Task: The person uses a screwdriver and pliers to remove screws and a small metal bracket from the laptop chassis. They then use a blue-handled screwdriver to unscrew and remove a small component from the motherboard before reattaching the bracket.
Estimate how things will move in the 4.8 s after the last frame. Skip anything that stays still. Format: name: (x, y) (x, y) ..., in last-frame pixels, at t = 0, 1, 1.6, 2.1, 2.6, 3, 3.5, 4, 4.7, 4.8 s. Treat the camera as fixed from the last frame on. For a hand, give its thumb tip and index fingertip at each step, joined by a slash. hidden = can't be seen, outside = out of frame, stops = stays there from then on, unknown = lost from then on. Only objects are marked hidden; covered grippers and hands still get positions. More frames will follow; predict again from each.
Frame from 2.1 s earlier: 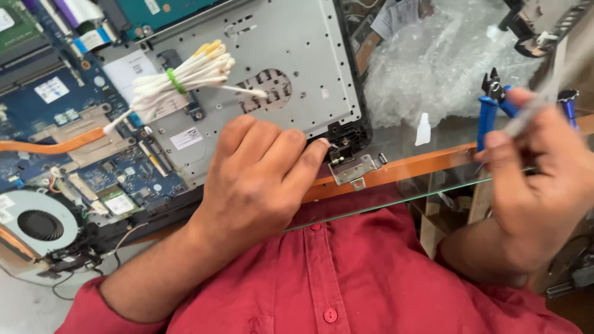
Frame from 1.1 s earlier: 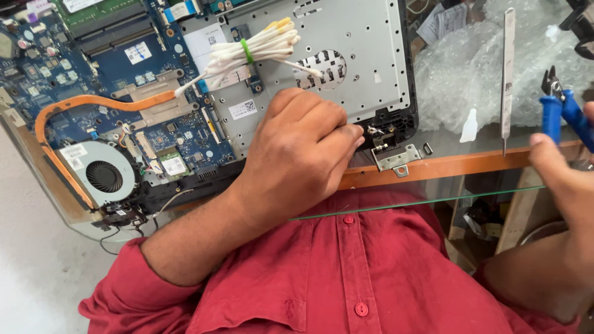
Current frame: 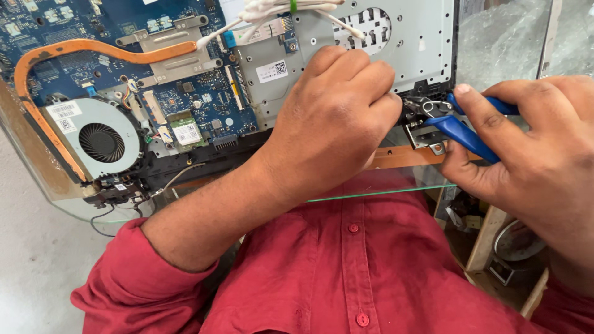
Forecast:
straight metal tweezers: (548, 32) (548, 32) (548, 32) (548, 32) (548, 32) (548, 32) (512, 67) (514, 68) (568, 146) (576, 157)
blue-handled cutting pliers: (455, 119) (455, 116) (553, 107) (468, 217) (573, 138) (565, 108) (568, 74) stops
left hand: (374, 116)/(371, 119) (377, 114)/(374, 114) (396, 114)/(400, 104) (460, 228)/(453, 214) (435, 276)/(403, 273) (432, 190)/(450, 173) (427, 166)/(445, 145) (423, 144)/(437, 126) (404, 109)/(411, 89) (404, 105)/(412, 83)
right hand: (463, 131)/(462, 89) (456, 134)/(467, 92) (545, 137)/(578, 90) (465, 238)/(509, 213) (584, 183)/outside (572, 167)/outside (567, 129)/(581, 123) (545, 112)/(566, 107) (544, 113)/(553, 107) (556, 112)/(576, 101)

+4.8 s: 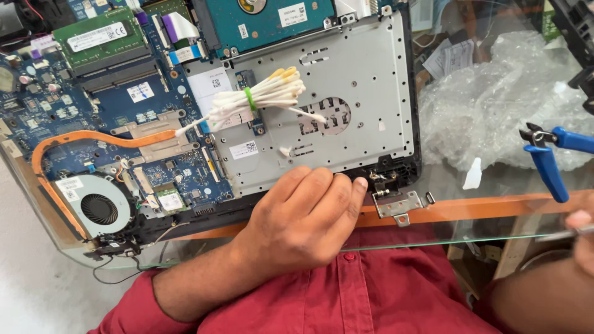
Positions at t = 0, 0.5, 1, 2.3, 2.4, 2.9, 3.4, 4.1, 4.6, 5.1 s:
straight metal tweezers: (580, 230) (451, 236) (438, 245) (453, 242) (462, 239) (446, 242) (476, 233) (474, 235) (509, 235) (580, 201)
left hand: (350, 197)/(355, 178) (344, 173)/(344, 154) (343, 170)/(342, 154) (342, 167)/(339, 149) (341, 169)/(338, 149) (339, 168)/(339, 148) (341, 167)/(339, 149) (348, 159)/(336, 153) (348, 160)/(334, 154) (355, 179)/(359, 163)
right hand: (542, 189)/(564, 179) (404, 206)/(455, 209) (393, 207)/(418, 205) (398, 198)/(427, 195) (397, 198)/(427, 195) (395, 200)/(423, 198) (404, 193)/(434, 180) (403, 190)/(434, 181) (450, 197)/(477, 182) (552, 215)/(562, 204)

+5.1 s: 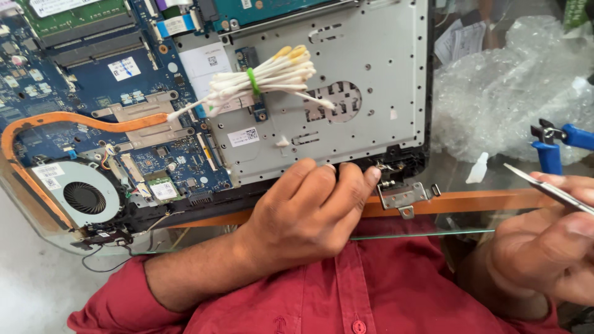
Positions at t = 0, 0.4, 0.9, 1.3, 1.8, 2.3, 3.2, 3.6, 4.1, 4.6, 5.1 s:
straight metal tweezers: (568, 199) (583, 245) outside outside (495, 231) (482, 200) (481, 169) (481, 168) (466, 178) (478, 179) (478, 178)
metal hinge bracket: (404, 196) (404, 196) (404, 196) (404, 196) (406, 201) (413, 181) (412, 169) (414, 170) (405, 178) (411, 183) (406, 183)
left hand: (359, 180)/(364, 165) (362, 216)/(362, 213) (399, 230)/(407, 223) (428, 244)/(414, 250) (419, 263)/(421, 223) (416, 230)/(420, 201) (405, 184)/(406, 174) (403, 186)/(405, 175) (396, 195)/(395, 176) (390, 202)/(381, 202) (371, 202)/(370, 187)
right hand: (544, 216)/(553, 206) (591, 247)/(577, 230) (571, 225)/outside (560, 234)/(581, 212) (449, 235)/(477, 229) (450, 206)/(469, 193) (454, 173)/(470, 156) (447, 173)/(466, 153) (433, 183)/(450, 163) (439, 184)/(455, 167) (438, 183)/(454, 171)

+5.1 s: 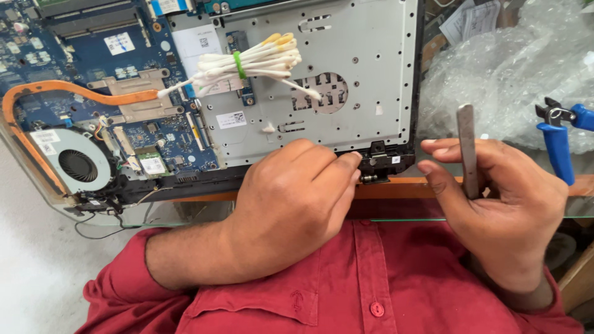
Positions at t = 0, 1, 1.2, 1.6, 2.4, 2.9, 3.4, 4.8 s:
straight metal tweezers: (469, 158) (441, 175) (436, 184) (433, 194) (413, 196) (451, 224) (445, 261) (554, 240)
metal hinge bracket: (389, 161) (400, 167) (402, 168) (391, 170) (377, 177) (384, 189) (386, 201) (387, 210)
left hand: (354, 179)/(353, 163) (372, 191)/(390, 151) (380, 188)/(393, 153) (387, 197)/(377, 196) (373, 192)/(355, 173) (368, 201)/(362, 179) (348, 197)/(349, 180) (358, 315)/(321, 269)
right hand: (428, 163)/(444, 150) (422, 171)/(430, 166) (420, 172)/(428, 170) (415, 176)/(428, 178) (403, 176)/(420, 181) (417, 185)/(441, 203) (407, 195)/(445, 231) (573, 255)/(535, 208)

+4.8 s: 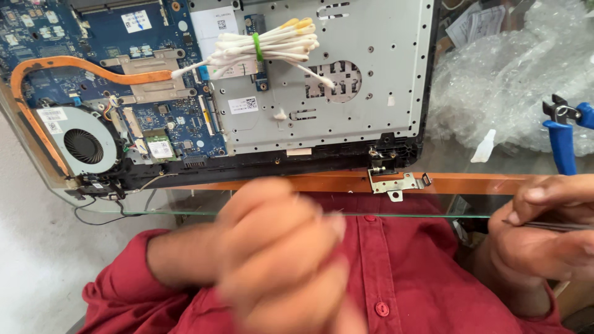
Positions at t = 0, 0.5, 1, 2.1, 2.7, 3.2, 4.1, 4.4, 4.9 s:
straight metal tweezers: (566, 226) (545, 230) (562, 242) (541, 162) (541, 162) (541, 162) (541, 162) (541, 162) hidden
right hand: (584, 244)/(541, 200) (541, 236)/(558, 194) outside/(543, 214) outside outside outside (400, 221)/(399, 211) (412, 214)/(410, 214) (431, 171)/(426, 167)

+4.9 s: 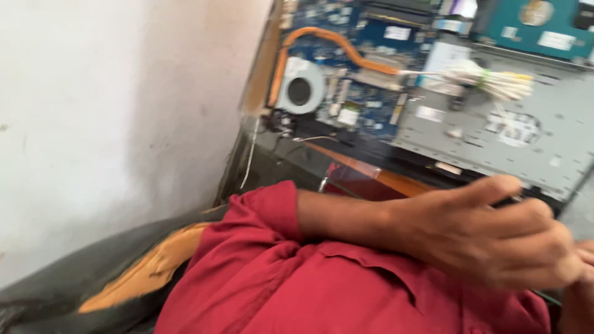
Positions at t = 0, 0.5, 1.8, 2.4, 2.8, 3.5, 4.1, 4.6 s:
metal hinge bracket: (280, 123) (280, 123) (280, 123) (280, 123) (269, 113) (256, 130) (246, 137) (238, 130)
left hand: (561, 251)/(562, 249) (547, 259)/(561, 253) (447, 271)/(457, 255) (281, 178)/(282, 178) (270, 128)/(247, 94) (227, 118)/(222, 112) (221, 123)/(212, 109) (222, 124)/(213, 112)
right hand: (550, 253)/(545, 247) (548, 272)/(551, 258) (498, 269)/(509, 260) (414, 243)/(428, 242) (369, 207)/(369, 208) (273, 139)/(265, 119) (263, 139)/(257, 129) (275, 140)/(264, 130)

